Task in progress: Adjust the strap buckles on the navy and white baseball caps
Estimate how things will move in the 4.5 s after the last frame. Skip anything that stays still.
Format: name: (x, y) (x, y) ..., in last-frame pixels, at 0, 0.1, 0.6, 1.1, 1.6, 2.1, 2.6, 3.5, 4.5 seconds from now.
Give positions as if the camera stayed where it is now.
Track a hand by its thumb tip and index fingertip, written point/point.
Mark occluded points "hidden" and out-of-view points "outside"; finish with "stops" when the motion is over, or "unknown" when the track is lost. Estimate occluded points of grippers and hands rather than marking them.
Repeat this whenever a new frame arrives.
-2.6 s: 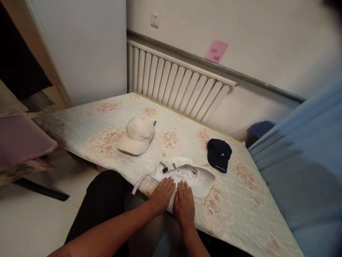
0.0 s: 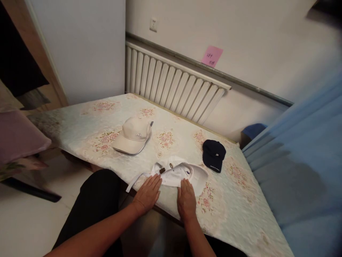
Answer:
white baseball cap: (177, 176) (177, 176) (177, 176) (178, 174) (171, 177) (171, 176) (171, 177) (173, 180) (171, 180)
left hand: (158, 190)/(163, 180) (159, 190)/(163, 179) (156, 195)/(164, 188) (172, 176)/(175, 182) (165, 177)/(165, 175) (166, 178)/(168, 172) (166, 176)/(167, 175) (167, 181)/(171, 177) (167, 186)/(167, 182)
right hand: (180, 188)/(182, 180) (180, 188)/(182, 180) (182, 190)/(180, 182) (174, 183)/(172, 184) (168, 191)/(166, 184) (176, 192)/(172, 185) (178, 192)/(173, 186) (174, 200)/(169, 191) (173, 196)/(168, 188)

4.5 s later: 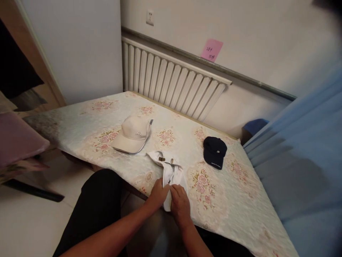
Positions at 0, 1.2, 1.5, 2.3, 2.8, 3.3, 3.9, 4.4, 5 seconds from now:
white baseball cap: (172, 178) (170, 178) (169, 179) (172, 180) (170, 174) (169, 175) (168, 173) (167, 172) (168, 175)
left hand: (167, 185)/(168, 180) (165, 188)/(172, 178) (165, 189)/(172, 179) (167, 173)/(171, 168) (160, 162)/(161, 156) (161, 164)/(163, 161) (161, 163)/(163, 160) (160, 161)/(162, 161) (159, 159)/(161, 159)
right hand: (174, 194)/(169, 186) (178, 191)/(174, 181) (174, 195)/(170, 186) (180, 173)/(181, 176) (181, 169)/(182, 174) (172, 184)/(166, 182) (164, 182)/(160, 179) (161, 175)/(162, 171) (176, 158)/(176, 160)

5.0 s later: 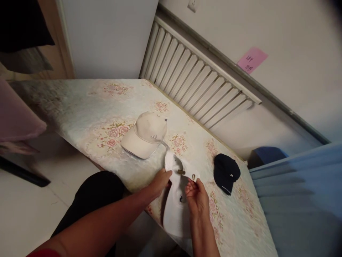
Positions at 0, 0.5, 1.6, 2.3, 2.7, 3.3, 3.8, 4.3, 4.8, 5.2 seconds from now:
white baseball cap: (178, 193) (182, 206) (179, 202) (179, 206) stops
left hand: (174, 173)/(175, 173) (176, 166)/(174, 170) (171, 169)/(171, 167) (187, 189)/(188, 169) (180, 181)/(186, 176) (180, 179)/(184, 179) (179, 181)/(182, 182) (166, 163)/(162, 155) (173, 168)/(173, 163) (173, 170)/(174, 164)
right hand: (195, 179)/(194, 180) (199, 197)/(200, 201) (185, 207)/(185, 198) (194, 195)/(193, 190) (195, 200)/(192, 193) (191, 194)/(193, 183) (188, 188)/(185, 179) (195, 189)/(191, 181) (193, 191)/(191, 182) (189, 192)/(189, 183)

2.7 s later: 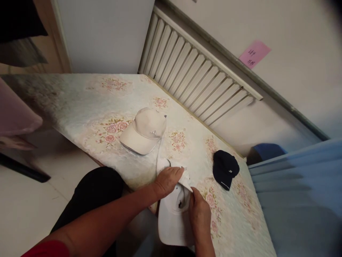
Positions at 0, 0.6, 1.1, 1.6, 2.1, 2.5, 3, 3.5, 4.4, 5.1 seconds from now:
left hand: (179, 176)/(185, 171) (179, 175)/(183, 174) (178, 176)/(181, 177) (165, 159)/(161, 151) (171, 163)/(172, 159) (172, 165)/(173, 160) (172, 165)/(174, 160) (175, 166)/(175, 162) (174, 158)/(176, 156) (185, 147)/(188, 146)
right hand: (194, 194)/(191, 188) (189, 189)/(192, 178) (186, 183)/(184, 174) (193, 184)/(190, 176) (192, 185)/(189, 177) (188, 187)/(188, 178) (178, 191)/(177, 186) (177, 181)/(177, 182) (188, 177)/(187, 175) (191, 177)/(191, 177)

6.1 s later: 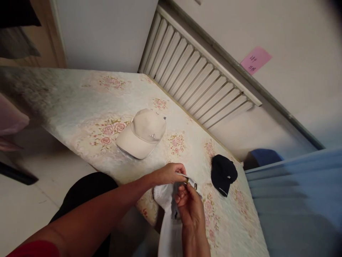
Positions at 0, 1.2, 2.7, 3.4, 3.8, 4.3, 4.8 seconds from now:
left hand: (187, 180)/(186, 178) (183, 181)/(185, 177) (183, 161)/(183, 161) (182, 158)/(187, 166) (184, 167)/(184, 170) (182, 175)/(182, 175) (183, 176)/(183, 177)
right hand: (187, 183)/(185, 184) (184, 183)/(187, 174) (185, 180)/(186, 176) (189, 178)/(190, 175) (191, 178)/(191, 175) stops

